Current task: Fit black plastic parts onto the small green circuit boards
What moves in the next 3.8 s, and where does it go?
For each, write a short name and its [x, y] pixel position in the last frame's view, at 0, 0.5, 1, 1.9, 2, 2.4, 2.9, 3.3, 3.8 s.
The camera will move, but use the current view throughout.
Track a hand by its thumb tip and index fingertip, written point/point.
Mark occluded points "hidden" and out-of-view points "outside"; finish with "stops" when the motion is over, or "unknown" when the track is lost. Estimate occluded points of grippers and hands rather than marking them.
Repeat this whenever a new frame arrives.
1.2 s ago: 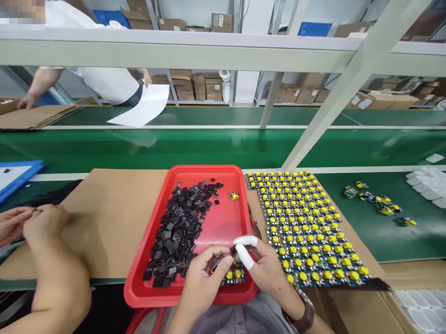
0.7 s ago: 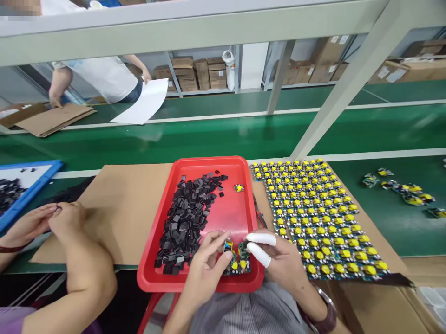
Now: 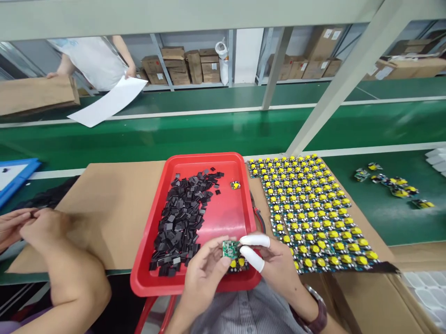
small green circuit board: [229, 249] [232, 249] [238, 252] [232, 250] [229, 248] [223, 249] [222, 252] [226, 201] [216, 186]
black plastic part: [240, 246] [240, 247] [238, 247] [236, 246] [234, 247] [226, 252] hidden hidden hidden
left hand: [227, 257]/[228, 240] [234, 263]/[231, 235] [238, 263]/[236, 242] [235, 256]/[234, 238] [233, 256]/[231, 236] [229, 258]/[224, 238] [229, 260]/[225, 240] [231, 203]/[233, 191] [232, 263]/[233, 257]
right hand: [244, 250]/[241, 244] [246, 253]/[242, 248] [248, 261]/[239, 252] [240, 253]/[235, 240] [239, 255]/[235, 239] [237, 260]/[227, 246] [236, 263]/[224, 247] [257, 241]/[254, 220] [241, 213]/[234, 203]

